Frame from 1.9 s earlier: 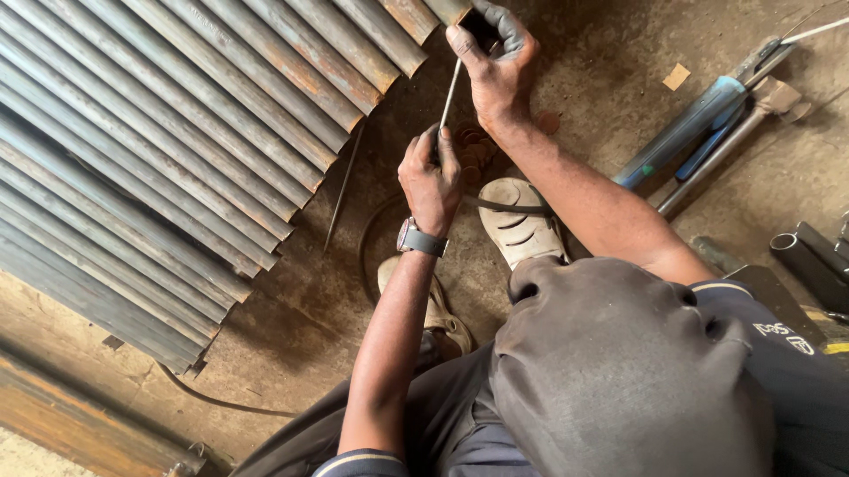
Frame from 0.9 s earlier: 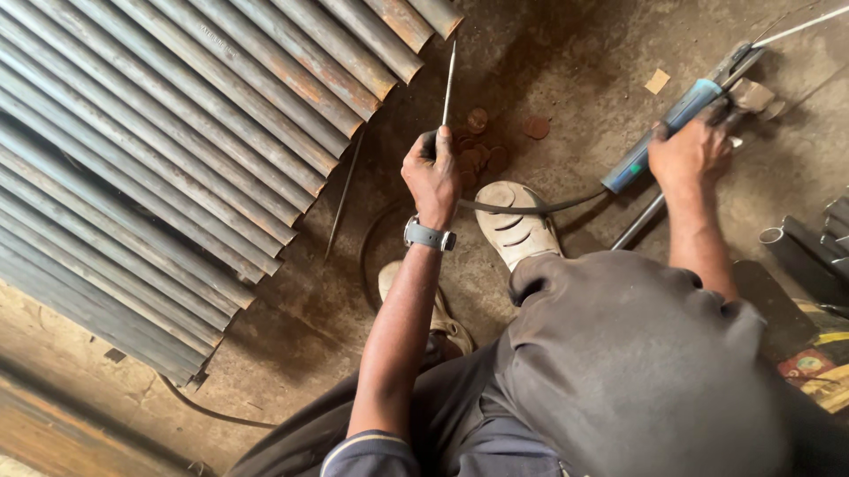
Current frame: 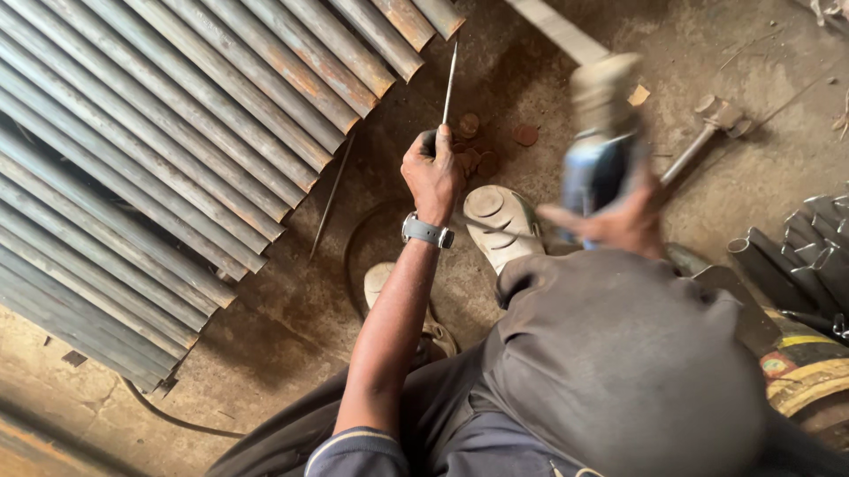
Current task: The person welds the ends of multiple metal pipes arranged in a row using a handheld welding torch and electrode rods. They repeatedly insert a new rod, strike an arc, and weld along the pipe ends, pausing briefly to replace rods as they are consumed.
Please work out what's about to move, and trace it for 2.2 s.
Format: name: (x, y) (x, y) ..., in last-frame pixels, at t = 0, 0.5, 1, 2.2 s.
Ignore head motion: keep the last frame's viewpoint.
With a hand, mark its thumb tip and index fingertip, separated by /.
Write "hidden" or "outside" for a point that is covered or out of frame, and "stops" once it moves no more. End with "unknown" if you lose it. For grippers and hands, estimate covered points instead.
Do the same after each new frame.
blue electrode holder with electrode: (600, 148) (532, 148) (531, 143) (545, 143)
right hand: (555, 210)/(610, 127) (510, 209)/(566, 123) stops

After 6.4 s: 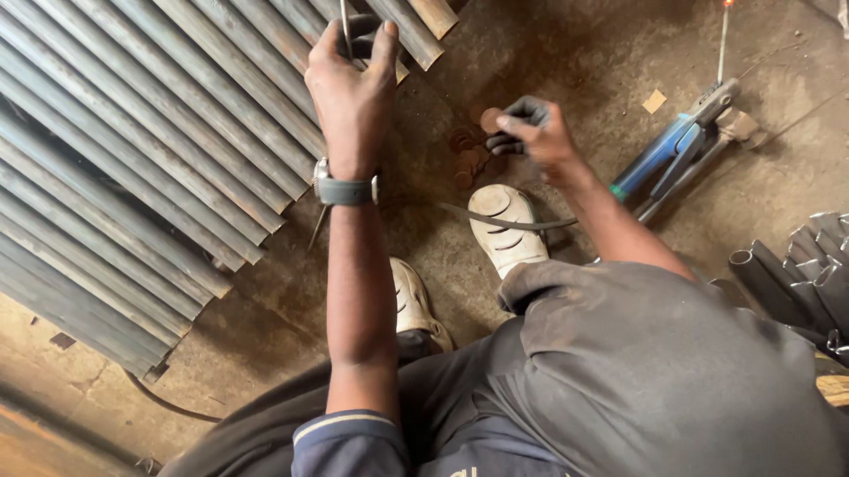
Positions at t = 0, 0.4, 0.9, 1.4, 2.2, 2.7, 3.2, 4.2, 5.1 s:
blue electrode holder with electrode: (679, 139) (679, 139) (679, 139) (679, 139) (679, 139) (679, 139) (669, 147) (551, 135) (548, 129)
thin metal filler rod: (346, 27) (314, 139) hidden hidden (474, 71) (472, 60) stops
rust-patched steel pipe: (434, 15) (434, 15) hidden hidden outside stops
small rusty metal disc: (492, 121) (522, 118) (515, 46) (480, 3) stops
left hand: (385, 19)/(372, 24) outside unknown
right hand: (502, 121)/(502, 121) (535, 126)/(541, 118) (489, 60)/(506, 34) (475, 14)/(488, 1) (474, 10)/(489, 4) (548, 65)/(583, 29) (664, 145)/(672, 145) (516, 196)/(589, 108) (514, 191)/(587, 102)

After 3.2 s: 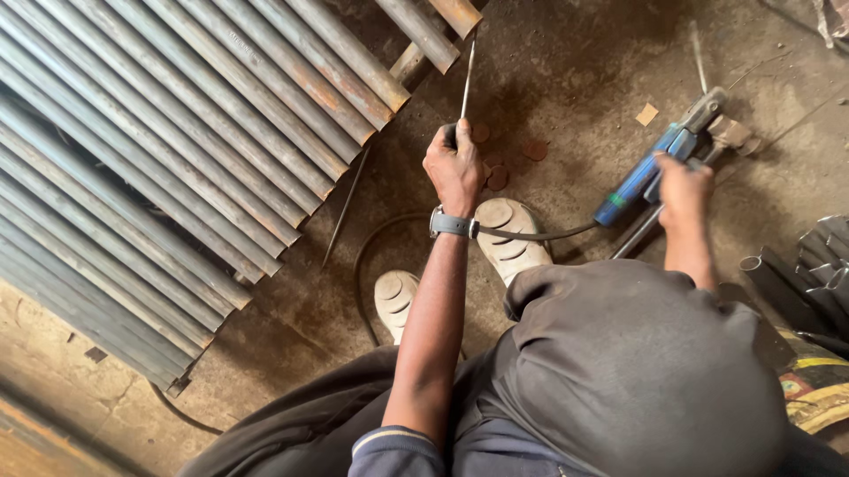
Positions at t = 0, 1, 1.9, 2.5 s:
blue electrode holder with electrode: (663, 156) (537, 143) stops
right hand: (659, 156)/(669, 156) (512, 205)/(572, 118) (510, 199)/(570, 113) (509, 201)/(566, 115)

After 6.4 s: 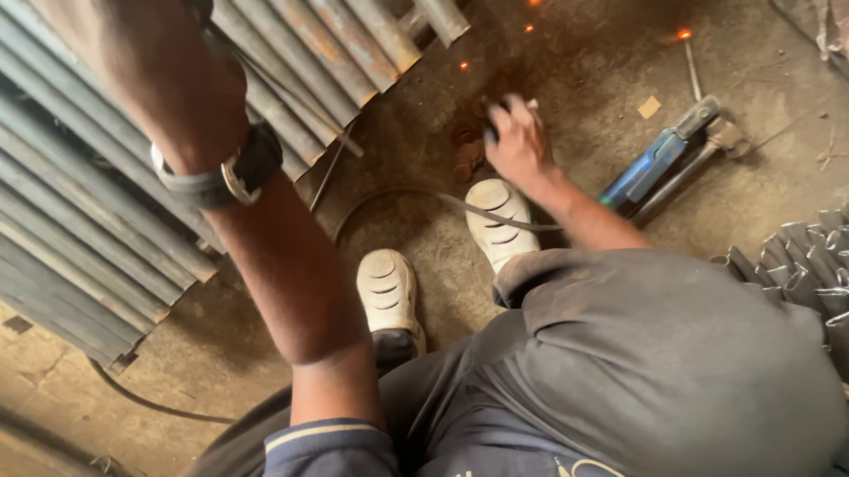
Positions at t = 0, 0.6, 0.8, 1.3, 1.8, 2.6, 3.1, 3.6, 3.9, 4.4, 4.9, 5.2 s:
blue electrode holder with electrode: (663, 151) (663, 151) (663, 151) (663, 151) (663, 151) (663, 151) (663, 151) (642, 170) (591, 195) (493, 179) stops
thin metal filler rod: (299, 99) (296, 133) (281, 166) (365, 118) (419, 87) (434, 98) (437, 93) stops
small rusty metal disc: hidden hidden (491, 137) (502, 141) (458, 51) (453, 41) (459, 41) (459, 41) (459, 41) (459, 41) (459, 41) hidden
left hand: outside outside outside (284, 37)/(310, 59) (399, 138)/(399, 136) (420, 136)/(420, 138) (421, 135)/(422, 137) (425, 132)/(425, 135) (426, 133)/(427, 136) stops
right hand: (494, 130)/(492, 106) (486, 127)/(495, 104) (497, 135)/(504, 131) (507, 151)/(508, 133) (454, 51)/(471, 40) (450, 52)/(462, 54) (617, 123)/(680, 105) (658, 169)/(654, 156) (548, 226)/(595, 167) (470, 224)/(530, 163) (469, 221)/(529, 158) (462, 224)/(525, 163)

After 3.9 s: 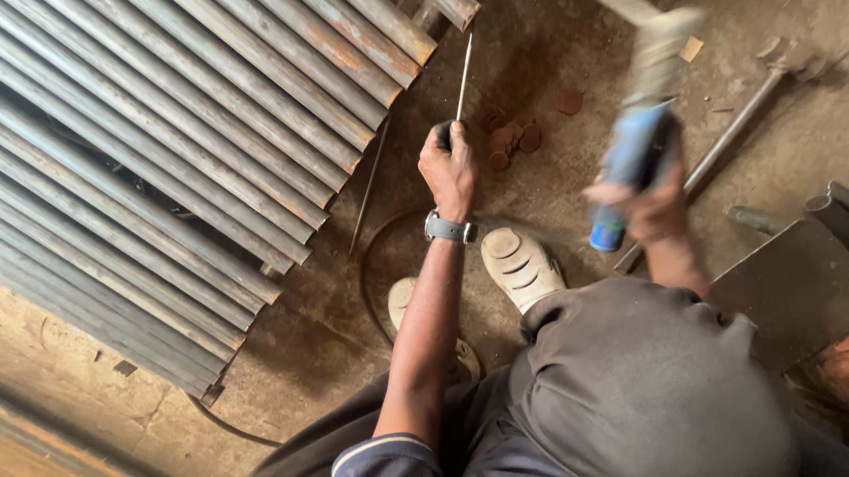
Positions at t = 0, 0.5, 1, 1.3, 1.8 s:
blue electrode holder with electrode: (641, 135) (530, 141) stops
left hand: (455, 120)/(456, 125) (456, 122)/(459, 126) (457, 124)/(459, 127) (456, 124)/(461, 126) (464, 136)/(465, 134)
right hand: (599, 182)/(639, 109) (515, 199)/(566, 116) (513, 197)/(564, 111) stops

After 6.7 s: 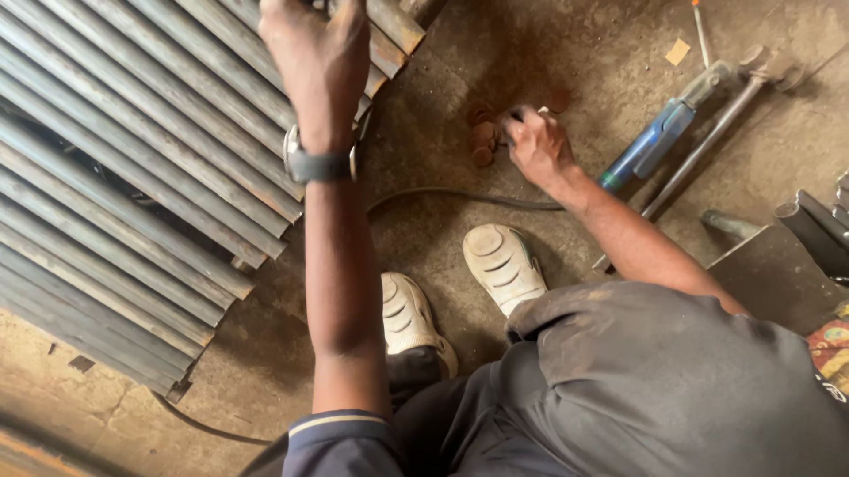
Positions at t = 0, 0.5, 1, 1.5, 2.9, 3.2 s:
thin metal filler rod: hidden (325, 24) (360, 81) (410, 84) (440, 82) (440, 83)
small rusty metal disc: hidden hidden (540, 115) (491, 81) hidden hidden
left hand: outside (361, 27)/(355, 24) (396, 107)/(388, 108) (425, 133)/(421, 122) (439, 117)/(437, 116) (438, 121)/(436, 118)
right hand: (517, 135)/(503, 118) (520, 136)/(526, 131) (552, 116)/(547, 94) (487, 94)/(493, 59) (447, 25)/outside (445, 27)/outside

